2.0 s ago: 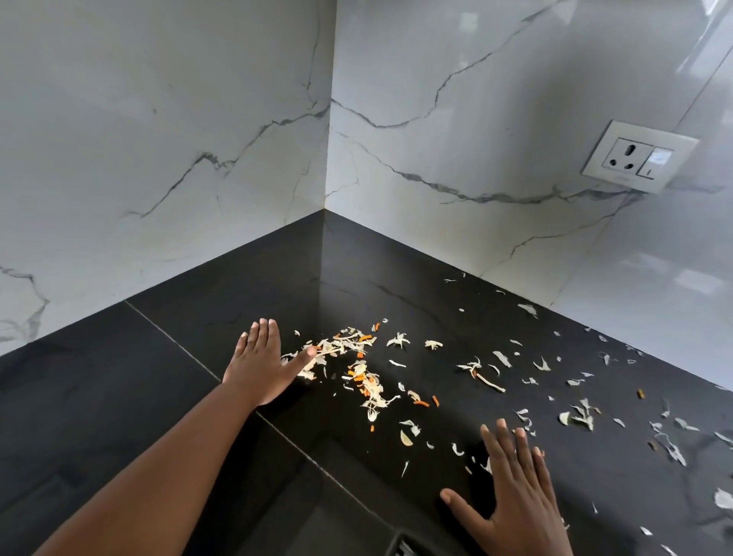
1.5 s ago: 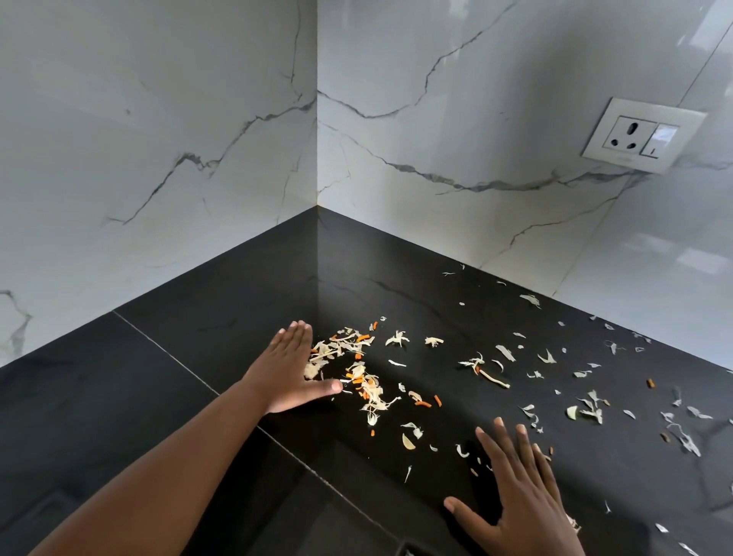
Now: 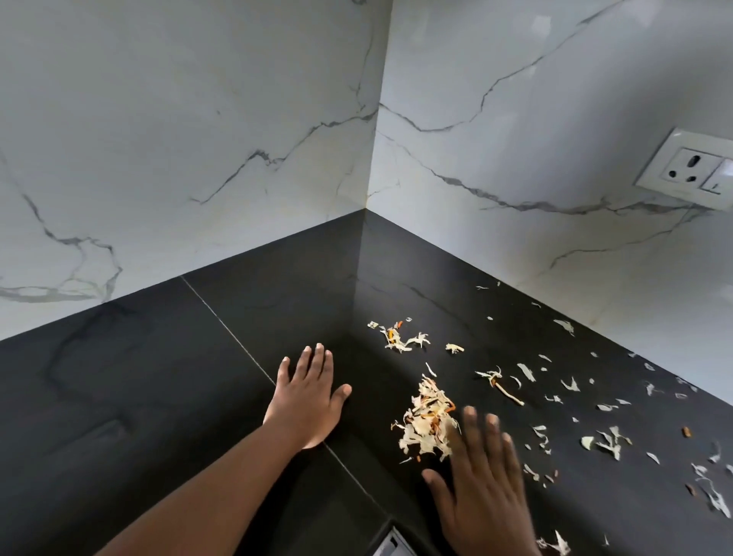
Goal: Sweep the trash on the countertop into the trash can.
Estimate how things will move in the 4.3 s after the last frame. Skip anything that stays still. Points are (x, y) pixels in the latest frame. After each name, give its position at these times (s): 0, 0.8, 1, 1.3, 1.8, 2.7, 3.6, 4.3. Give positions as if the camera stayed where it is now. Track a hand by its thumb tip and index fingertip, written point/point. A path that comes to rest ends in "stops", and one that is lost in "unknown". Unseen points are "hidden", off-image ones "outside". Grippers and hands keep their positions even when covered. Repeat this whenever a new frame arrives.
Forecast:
white and orange vegetable scraps: (427, 418) (427, 418) (398, 350) (402, 443) (415, 431) (455, 415) (455, 415) (457, 421)
left hand: (346, 381)/(327, 346) (343, 376)/(332, 339) (343, 377)/(330, 338) (344, 377)/(332, 339) (338, 377)/(330, 343) (341, 379)/(328, 346) (413, 497)/(357, 422) (416, 485)/(363, 409)
right hand: (426, 464)/(447, 427) (335, 327)/(352, 305) (329, 318)/(365, 293) (361, 319)/(415, 305) (416, 361)/(482, 354) (405, 462)/(429, 414) outside (456, 462)/(514, 412)

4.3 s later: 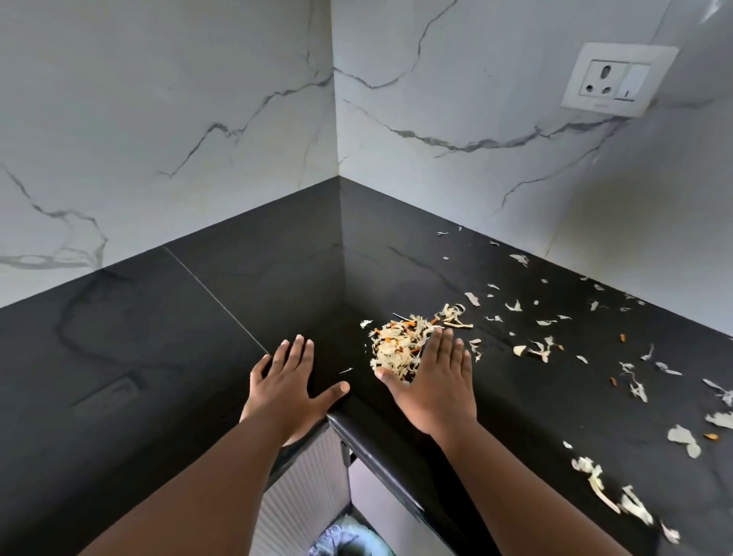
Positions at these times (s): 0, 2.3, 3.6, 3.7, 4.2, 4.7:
left hand: (342, 381)/(308, 332) (324, 369)/(310, 333) stops
right hand: (383, 364)/(443, 324) outside (446, 437)/(522, 399) (422, 412)/(496, 378) (404, 336)/(455, 318) (547, 526)/(575, 495)

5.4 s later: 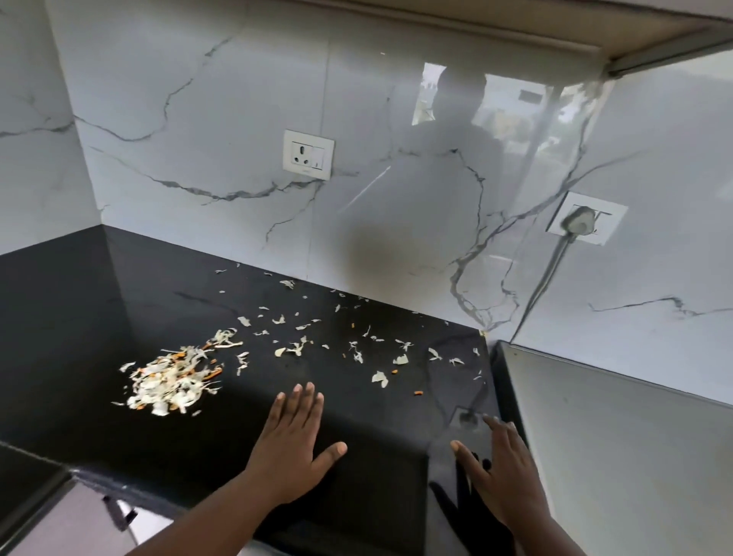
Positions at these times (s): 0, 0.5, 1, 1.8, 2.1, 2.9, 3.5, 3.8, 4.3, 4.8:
left hand: (337, 445)/(307, 427) (366, 425)/(325, 380) (351, 433)/(314, 418) (349, 432)/(315, 405) (348, 430)/(315, 402) (348, 433)/(316, 403) (358, 414)/(326, 377) (302, 391)/(283, 362) (99, 367)/(56, 356) (100, 369)/(55, 355)
right hand: (455, 446)/(483, 414) (455, 356)/(469, 333) (343, 380)/(367, 336) (418, 320)/(430, 322) (386, 349)/(387, 327) (361, 348)/(352, 323) (360, 370)/(385, 345) (295, 362)/(334, 330) (328, 358)/(363, 325) (225, 383)/(240, 321)

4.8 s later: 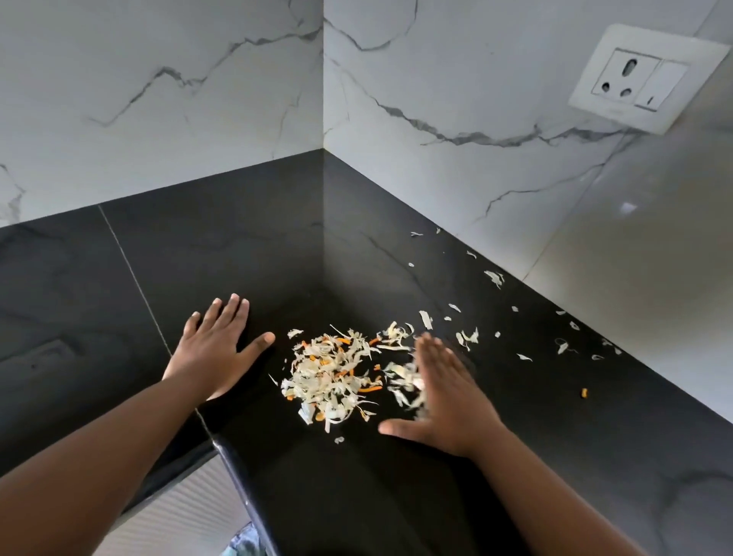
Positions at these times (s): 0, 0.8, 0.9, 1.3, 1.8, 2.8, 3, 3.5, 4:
white and orange vegetable scraps: (332, 376) (343, 379) (343, 379) (343, 379) (352, 377) (337, 373) (337, 372) (345, 377) (344, 372)
right hand: (381, 425)/(423, 331) (509, 368)/(526, 327) (471, 393)/(479, 331) (529, 312)/(536, 299) (455, 341)/(440, 306) (361, 381)/(430, 325) (385, 309)/(416, 294) (484, 287)/(488, 269) (387, 354)/(383, 302)

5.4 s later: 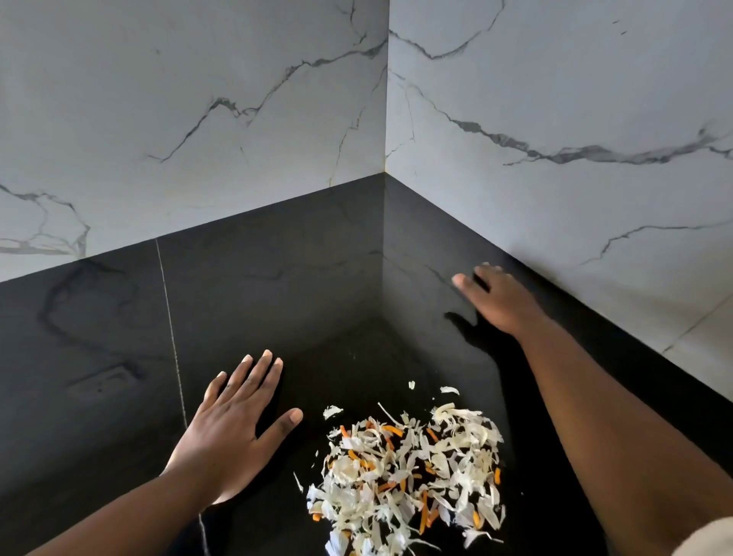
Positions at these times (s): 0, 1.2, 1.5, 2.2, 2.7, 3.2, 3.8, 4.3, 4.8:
white and orange vegetable scraps: (401, 479) (401, 479) (395, 494) (367, 505) (367, 499) (391, 498) (401, 512) (390, 505) (400, 509)
left hand: (292, 413)/(279, 348) (278, 413)/(278, 351) (283, 396)/(275, 353) (298, 480)/(297, 368) (296, 544)/(324, 394) (368, 526)/(389, 383) (486, 485)/(493, 420) (367, 470)/(387, 375) outside/(389, 417)
right hand: (458, 278)/(474, 284) (251, 526)/(283, 472) outside/(276, 519) outside outside/(498, 507) outside/(507, 472) outside/(492, 461) outside/(507, 458) outside/(457, 425)

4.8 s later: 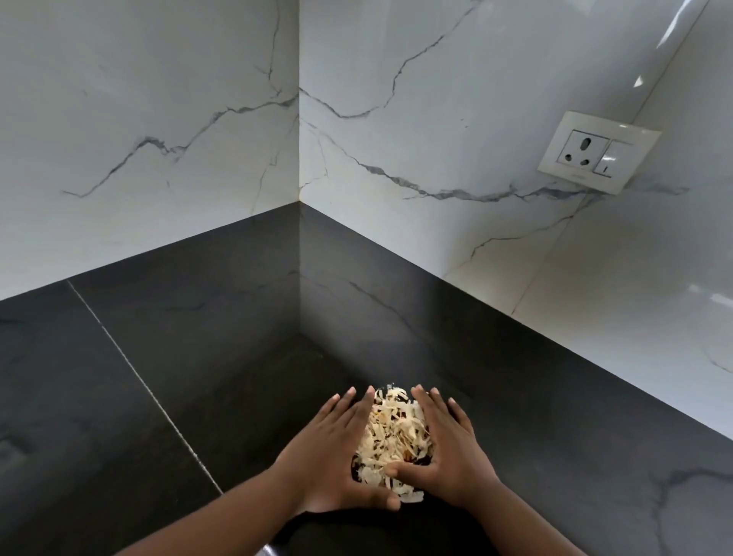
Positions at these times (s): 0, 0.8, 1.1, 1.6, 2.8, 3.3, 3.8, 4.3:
white and orange vegetable scraps: (395, 436) (370, 433) (366, 434) (373, 425) (447, 552) outside outside outside
left hand: (401, 500)/(370, 384) (396, 472)/(362, 375) (395, 467)/(363, 377) (390, 459)/(363, 376) outside/(280, 541) outside outside outside
right hand: (385, 468)/(413, 380) (355, 461)/(362, 389) (344, 438)/(344, 399) (352, 413)/(358, 399) (433, 500)/outside outside outside outside

